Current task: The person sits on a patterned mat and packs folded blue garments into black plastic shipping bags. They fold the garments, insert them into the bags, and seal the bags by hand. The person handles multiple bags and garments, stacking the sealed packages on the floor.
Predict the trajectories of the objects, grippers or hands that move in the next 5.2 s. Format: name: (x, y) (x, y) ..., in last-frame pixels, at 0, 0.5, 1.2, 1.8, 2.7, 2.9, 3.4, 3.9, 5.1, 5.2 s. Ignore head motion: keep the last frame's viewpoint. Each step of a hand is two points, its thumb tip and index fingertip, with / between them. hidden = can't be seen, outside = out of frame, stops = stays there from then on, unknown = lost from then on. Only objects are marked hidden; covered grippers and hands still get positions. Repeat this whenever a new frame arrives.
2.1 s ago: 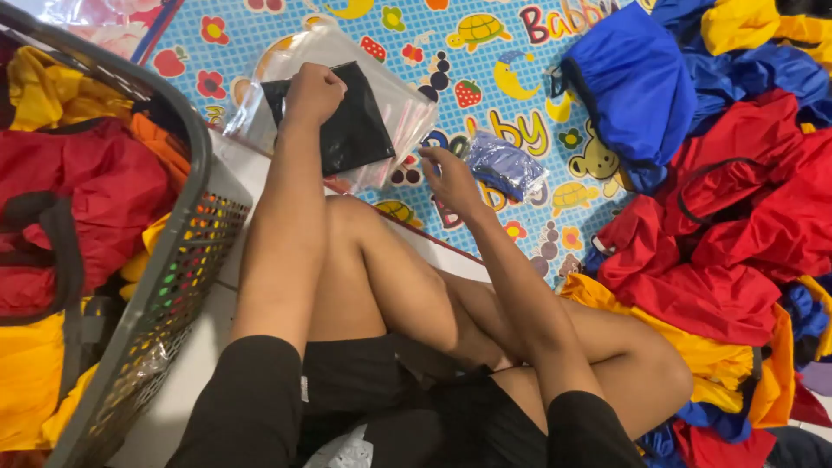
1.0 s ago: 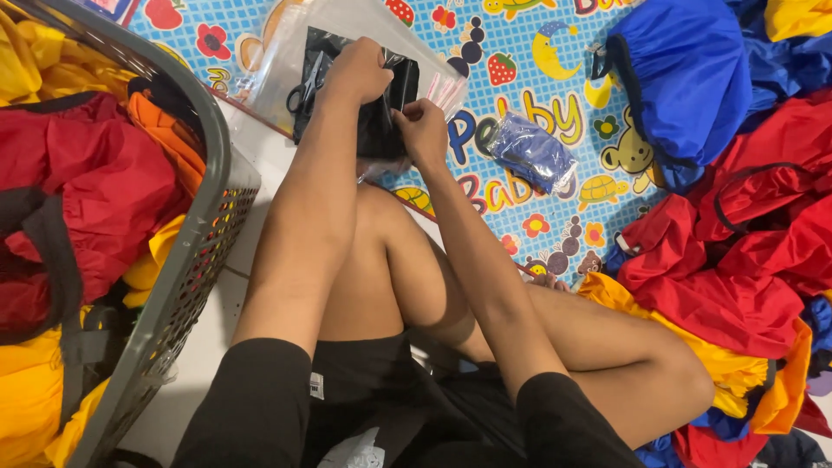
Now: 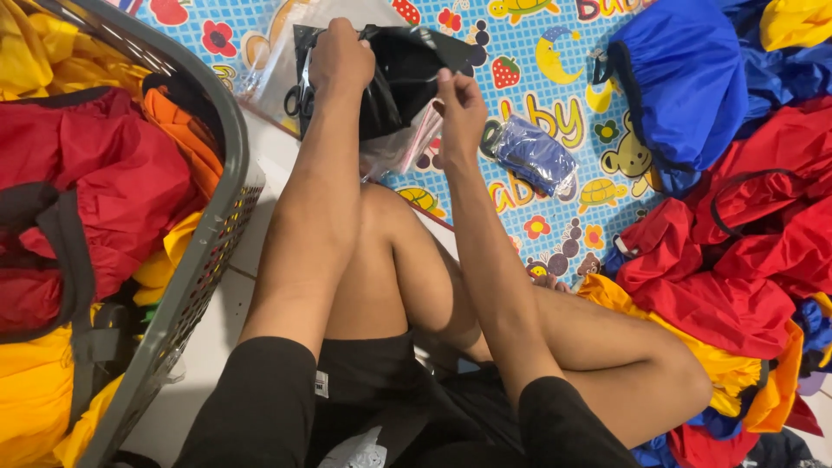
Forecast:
black plastic shipping bag: (419, 68) (560, 159) (524, 169) (489, 161) (466, 173) (465, 174) (465, 174) (462, 170) (458, 149) (461, 149)
left hand: (360, 44)/(352, 38) (528, 80)/(496, 117) (564, 124)/(556, 131) (474, 101)/(455, 102) (528, 198)/(541, 182) (535, 189)/(535, 182) (535, 177)/(531, 176) (546, 177)/(563, 170) (532, 106)/(546, 87) (543, 112)/(556, 100)
right hand: (446, 76)/(444, 87) (593, 194)/(598, 191) (538, 214)/(548, 189) (607, 199)/(553, 183) (543, 197)/(539, 198) (544, 196)/(540, 194) (536, 200)/(538, 188) (530, 206)/(532, 201) (526, 205)/(522, 204) (520, 209)/(518, 211)

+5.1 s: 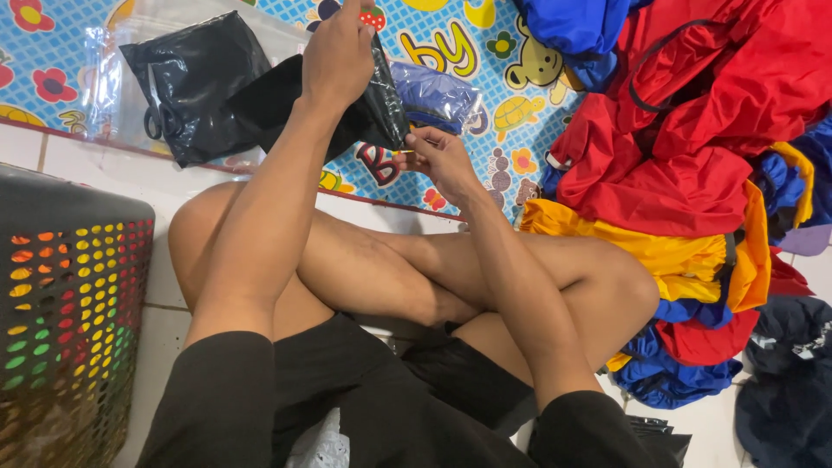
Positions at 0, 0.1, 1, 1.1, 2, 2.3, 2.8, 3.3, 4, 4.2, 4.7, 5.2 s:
black plastic shipping bag: (325, 104) (326, 103) (336, 128) (338, 125) (323, 132) (318, 131) (310, 131) (311, 125) (322, 136) stops
folded blue garment in clear wrapper: (433, 96) (433, 96) (433, 96) (433, 96) (433, 96) (433, 96) (433, 96) (433, 96) (423, 67) (424, 66) (487, 109) (476, 80)
left hand: (364, 32)/(367, 5) (379, 33)/(383, 16) (409, 173)/(373, 132) (407, 180)/(374, 138) (378, 188)/(389, 151) (392, 178)/(387, 155) (378, 181)/(375, 150) (401, 142)/(379, 152) (428, 120)/(425, 128) (436, 118)/(429, 124) (436, 76)/(489, 99) (430, 64)/(431, 68)
right hand: (410, 138)/(407, 138) (405, 144)/(405, 147) (410, 191)/(408, 202) (410, 192)/(408, 210) (408, 158)/(400, 148) (406, 140)/(400, 127) (401, 144)/(402, 118) (423, 118)/(419, 109) (432, 102)/(444, 91) (435, 104)/(446, 93) (487, 129)/(485, 115) (491, 112)/(487, 119)

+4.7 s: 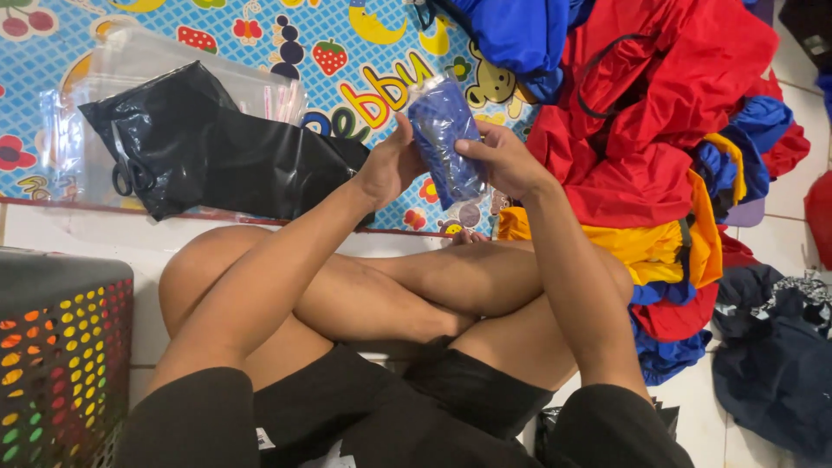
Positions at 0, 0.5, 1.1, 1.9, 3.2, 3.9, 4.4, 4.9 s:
folded blue garment in clear wrapper: (446, 140) (406, 106) (426, 92) (422, 109) (425, 108) (421, 113) (392, 177) (405, 157)
left hand: (399, 103)/(452, 118) (391, 91)/(393, 94) (377, 91)/(404, 86) (376, 78)/(365, 82) (388, 112)/(389, 100) (389, 117)/(388, 110) (310, 157)/(315, 169) (361, 187)/(335, 165)
right hand: (454, 146)/(450, 133) (456, 130)/(452, 136) (463, 126)/(459, 119) (461, 125)/(456, 116) (475, 124)/(466, 114) (463, 122)/(456, 114) (422, 169)/(419, 167) (433, 153)/(432, 152)

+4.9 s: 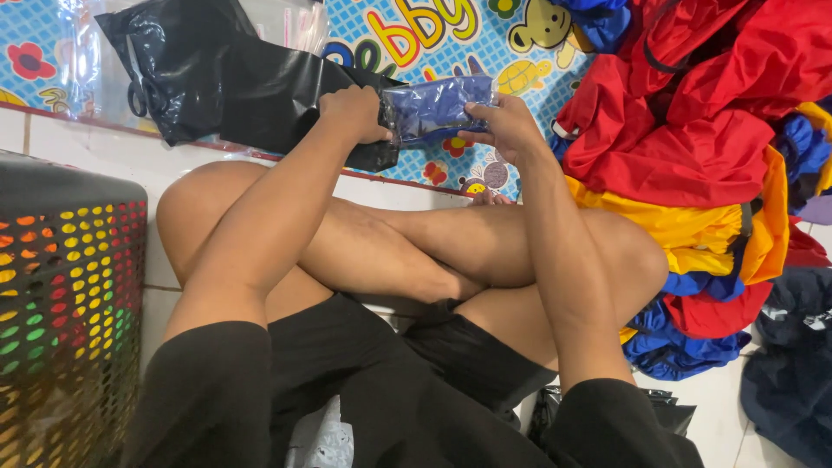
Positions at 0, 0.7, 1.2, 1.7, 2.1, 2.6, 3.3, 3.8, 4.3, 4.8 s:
black plastic shipping bag: (307, 104) (308, 101) (320, 100) (373, 77) (404, 15) (401, 17) (427, 24) (435, 39) (439, 36) (440, 34)
folded blue garment in clear wrapper: (439, 108) (438, 105) (439, 100) (464, 89) (491, 62) (476, 69) hidden hidden hidden hidden
left hand: (388, 137)/(362, 110) (358, 120)/(363, 115) (373, 110)/(375, 108) (437, 94)/(425, 102) (410, 41)/(391, 43) (419, 32)/(421, 36) (445, 70)/(449, 67) (424, 41)/(418, 30) (427, 36)/(429, 35) (418, 26)/(417, 12)
right hand: (471, 106)/(469, 106) (463, 105)/(462, 99) (464, 99)/(464, 99) (466, 96)/(465, 91) (492, 69)/(486, 68) (477, 80)/(469, 73) (486, 69)/(475, 67) (479, 75)/(470, 74) (479, 74)/(473, 65) (485, 71)/(480, 73)

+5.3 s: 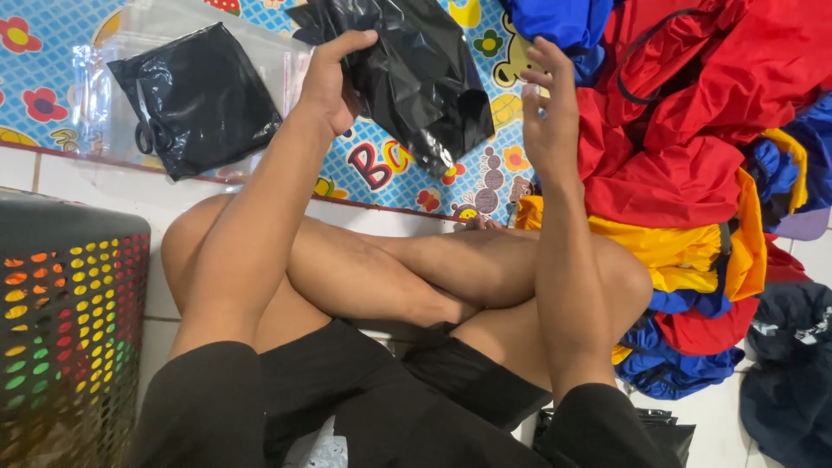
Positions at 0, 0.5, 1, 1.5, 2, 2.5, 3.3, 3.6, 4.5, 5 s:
black plastic shipping bag: (410, 72) (432, 114) (472, 72) (464, 47) (449, 51) (414, 156) stops
left hand: (364, 37)/(382, 41) (395, 57)/(417, 84) (422, 69)/(431, 59) (412, 62)/(415, 51) (394, 58)/(395, 52) (350, 111)/(342, 117) (420, 103)/(425, 78) (437, 144)/(443, 107) (423, 100)/(430, 89) (382, 82)/(377, 86)
right hand: (525, 93)/(539, 44) (475, 107)/(473, 90) (527, 75)/(525, 75) (518, 71)/(517, 59) (505, 85)/(502, 75) (479, 131)/(477, 141) (469, 104)/(472, 103) (470, 107)/(473, 107) (466, 106)/(466, 110) (469, 99)/(468, 108)

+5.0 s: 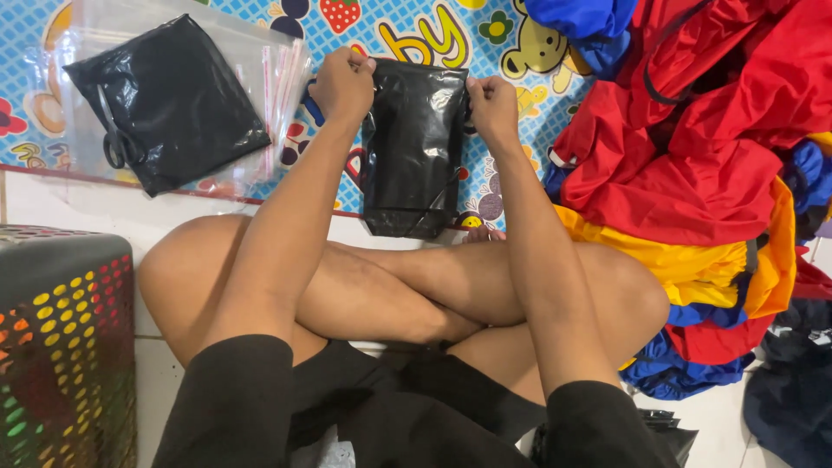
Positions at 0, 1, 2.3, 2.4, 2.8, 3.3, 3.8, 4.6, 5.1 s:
black plastic shipping bag: (415, 147) (417, 140) (417, 142) (417, 142) (415, 146) (415, 142) (413, 141) (414, 126) (431, 92)
left hand: (369, 59)/(364, 64) (421, 114)/(412, 71) (418, 114)/(411, 73) (417, 115)/(412, 74) (409, 94)/(409, 64) (407, 100)/(386, 54) (405, 93)/(387, 54) (360, 186)/(390, 179) (378, 113)/(380, 98)
right hand: (471, 81)/(469, 91) (426, 117)/(444, 78) (424, 117)/(437, 80) (426, 117)/(438, 80) (434, 107)/(443, 73) (427, 108)/(450, 71) (431, 102)/(450, 67) (454, 187)/(449, 190) (492, 123)/(501, 109)

